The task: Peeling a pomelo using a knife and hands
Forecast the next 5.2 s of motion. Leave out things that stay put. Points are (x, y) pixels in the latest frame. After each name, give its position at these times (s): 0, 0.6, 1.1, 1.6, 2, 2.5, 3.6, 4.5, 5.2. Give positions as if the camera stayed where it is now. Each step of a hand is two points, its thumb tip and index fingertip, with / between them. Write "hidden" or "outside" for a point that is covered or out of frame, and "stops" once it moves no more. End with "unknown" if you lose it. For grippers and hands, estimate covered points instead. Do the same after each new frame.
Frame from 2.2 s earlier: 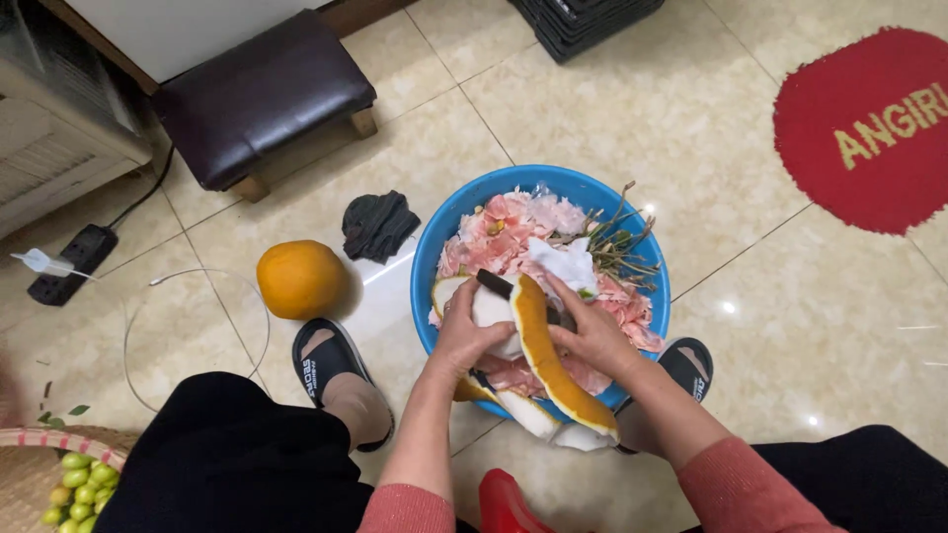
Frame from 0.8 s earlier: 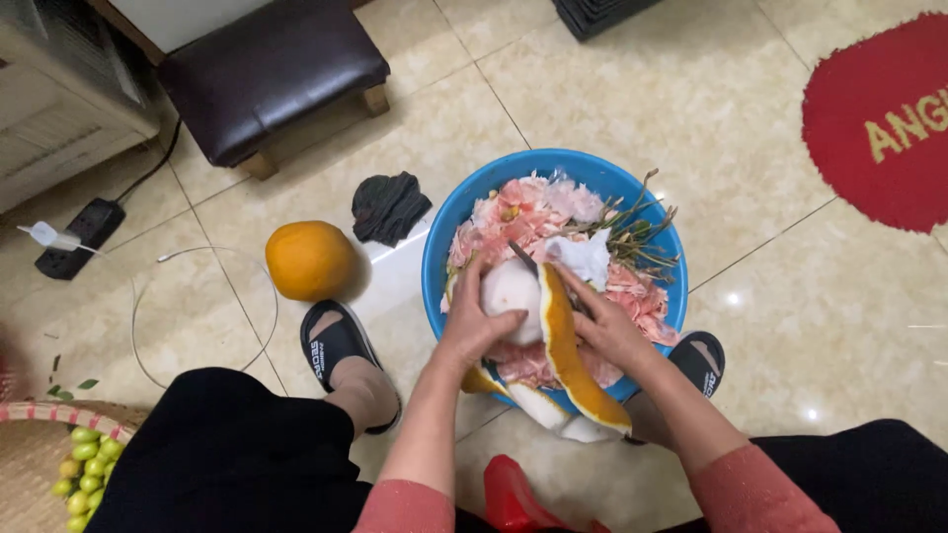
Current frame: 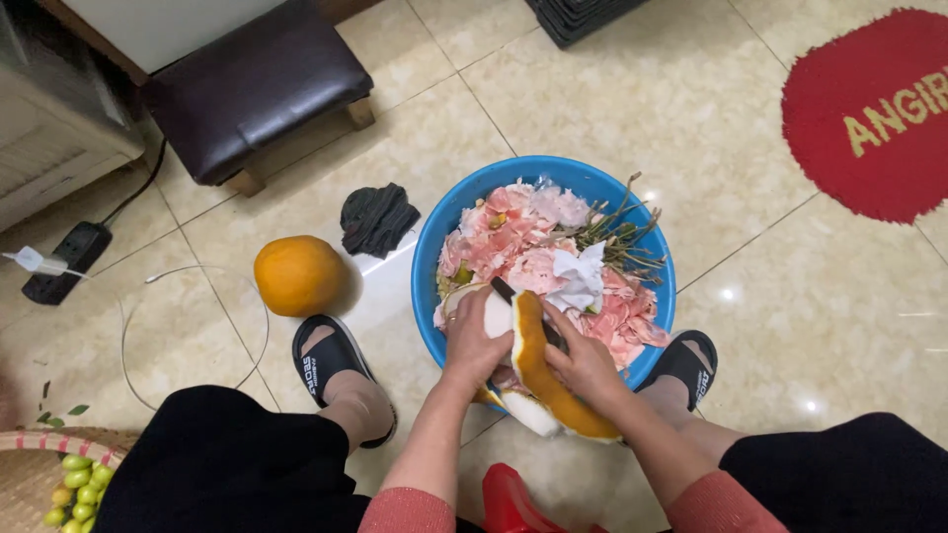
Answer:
knife with wooden handle: (545, 326) (553, 322) (530, 322) (542, 326) (536, 317) (534, 324) (533, 316) (589, 322) (537, 351)
left hand: (513, 337)/(492, 287) (520, 338)/(486, 283) (499, 328)/(474, 266) (512, 337)/(483, 288) (504, 337)/(477, 289) (502, 325)/(471, 285) (511, 322)/(473, 292) (504, 306)/(473, 287) (499, 299)/(474, 279)
right hand: (543, 349)/(538, 300) (545, 331)/(538, 294) (525, 345)/(523, 296) (529, 335)/(530, 298) (523, 320)/(519, 284) (531, 341)/(534, 295) (532, 334)/(531, 322) (577, 305)/(572, 326) (534, 365)/(546, 321)

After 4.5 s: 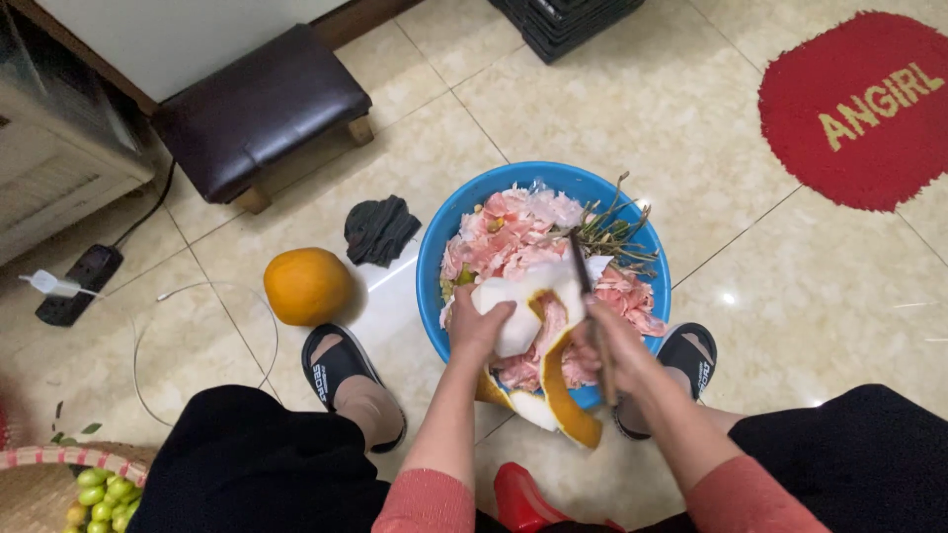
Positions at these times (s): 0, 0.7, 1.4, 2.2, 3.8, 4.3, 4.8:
peeled white pomelo: (504, 317) (501, 314) (498, 314) (492, 318) (304, 328) (342, 302) (416, 268)
knife with wooden handle: (592, 315) (543, 347) (536, 323) (540, 335) hidden hidden hidden
long strip of yellow pomelo peel: (554, 375) (548, 379) (549, 384) (556, 391) (669, 165) hidden hidden
left hand: (510, 305)/(478, 290) (505, 298)/(478, 282) (503, 298)/(477, 281) (481, 302)/(464, 287) (284, 346)/(312, 293) (296, 325)/(325, 276) (356, 271)/(397, 239)
right hand: (580, 299)/(576, 320) (541, 360)/(551, 317) (528, 323)/(538, 302) (529, 320)/(528, 308) (675, 139)/(618, 68) unknown

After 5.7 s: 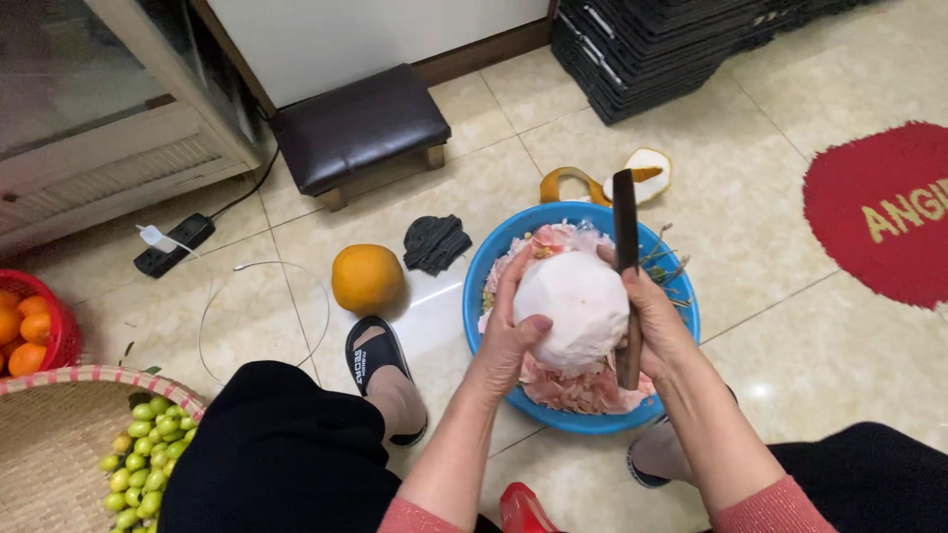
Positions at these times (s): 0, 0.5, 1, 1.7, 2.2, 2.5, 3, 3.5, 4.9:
peeled white pomelo: (570, 308) (552, 332) (541, 292) (528, 264) (564, 279) (567, 301) (551, 272) (541, 264) (556, 296)
knife with wooden handle: (627, 278) (696, 380) (609, 362) (577, 390) (615, 319) (638, 296) (615, 324) (589, 328) (634, 374)
left hand: (547, 315)/(523, 247) (501, 326)/(533, 294) (509, 278)/(529, 256) (488, 253)/(510, 239) (523, 265)/(536, 244) (531, 283)/(542, 251) (538, 303)/(515, 244) (539, 304)/(502, 240) (522, 298)/(521, 255)
right hand: (621, 269)/(599, 251) (705, 378)/(687, 307) (632, 324)/(601, 271) (581, 370)/(586, 326) (616, 307)/(641, 276) (606, 308)/(647, 237) (633, 296)/(625, 253) (596, 295)/(588, 255) (623, 400)/(619, 330)

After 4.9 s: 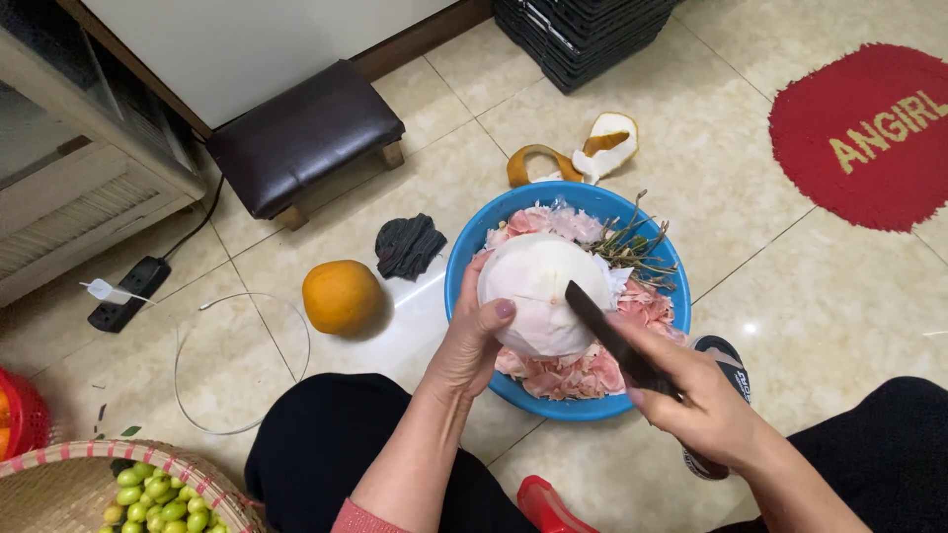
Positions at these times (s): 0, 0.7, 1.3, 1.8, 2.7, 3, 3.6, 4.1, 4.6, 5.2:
peeled white pomelo: (544, 295) (452, 346) (425, 368) (424, 371) (423, 375) (423, 378) (422, 382) (416, 381) (401, 399) (400, 399)
knife with wooden handle: (637, 363) (562, 393) (518, 407) (520, 408) (514, 419) (509, 435) (521, 416) (515, 444) (506, 379) (540, 376)
left hand: (508, 307)/(501, 255) (416, 356)/(411, 299) (395, 387)/(388, 320) (395, 392)/(387, 323) (410, 411)/(380, 334) (411, 416)/(375, 345) (418, 422)/(375, 350) (444, 435)/(348, 373) (379, 429)/(361, 335) (384, 412)/(378, 331)
right hand: (630, 392)/(615, 318) (547, 403)/(513, 319) (511, 421)/(472, 344) (512, 424)/(473, 347) (487, 437)/(484, 360) (488, 423)/(481, 353) (492, 429)/(477, 358) (492, 398)/(460, 356) (485, 408)/(420, 343) (475, 426)/(423, 351)

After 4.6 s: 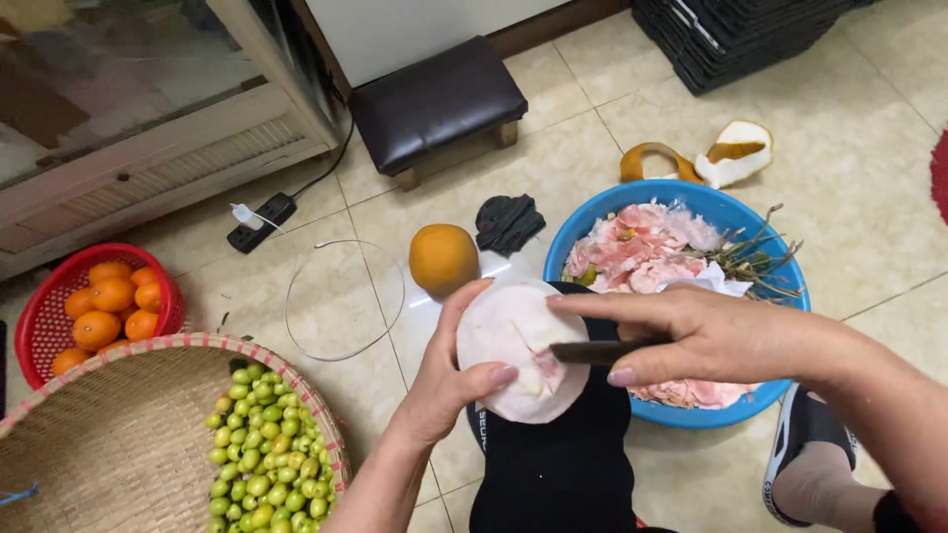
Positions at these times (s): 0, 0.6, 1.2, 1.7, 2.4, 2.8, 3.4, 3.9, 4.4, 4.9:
knife with wooden handle: (637, 352) (670, 360) (597, 376) (618, 361) (621, 418) (665, 343) (688, 352) (615, 368) (706, 361) (631, 365)
left hand: (506, 371)/(489, 287) (509, 358)/(502, 288) (515, 359)/(491, 290) (521, 361)/(499, 291) (531, 399)/(454, 320) (491, 358)/(508, 292) (499, 334)/(520, 290) (505, 334)/(516, 291) (516, 333)/(529, 290) (514, 330)/(524, 290)
right hand: (613, 374)/(550, 303) (590, 393)/(545, 313) (569, 392)/(563, 327) (583, 381)/(554, 309) (594, 370)/(552, 328) (607, 388)/(540, 314) (596, 389)/(547, 315) (587, 394)/(558, 325) (608, 393)/(560, 319) (595, 396)/(563, 321)

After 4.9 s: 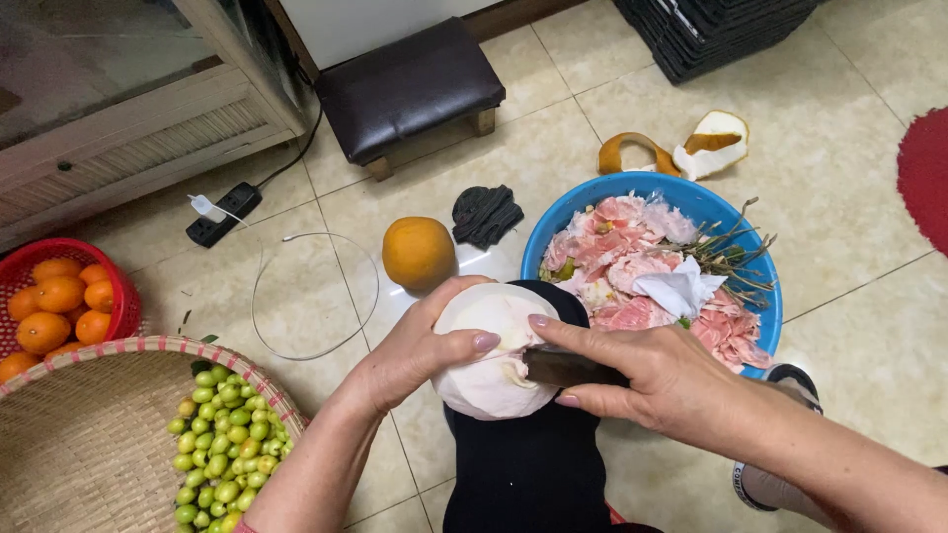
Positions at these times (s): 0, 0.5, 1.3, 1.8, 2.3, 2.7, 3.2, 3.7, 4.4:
peeled white pomelo: (498, 351) (506, 353) (491, 330) (495, 324) (497, 326) (495, 321) (512, 324) (518, 320) (508, 329)
knife with wooden handle: (607, 370) (613, 385) (608, 346) (599, 332) (672, 325) (638, 324) (656, 373) stops
left hand: (487, 338)/(499, 292) (490, 343)/(497, 292) (468, 352)/(458, 267) (478, 329)/(482, 250) (472, 334)/(468, 253) (470, 333)/(454, 257) (528, 360)/(475, 252) (521, 348)/(487, 247) (505, 350)/(468, 255)
right hand: (571, 403)/(538, 327) (570, 377)/(541, 323) (596, 365)/(545, 288) (567, 355)/(526, 293) (625, 277)/(611, 232) (618, 319)/(617, 277) (533, 327)/(538, 288) (540, 281)/(556, 281) (543, 299)/(543, 273)

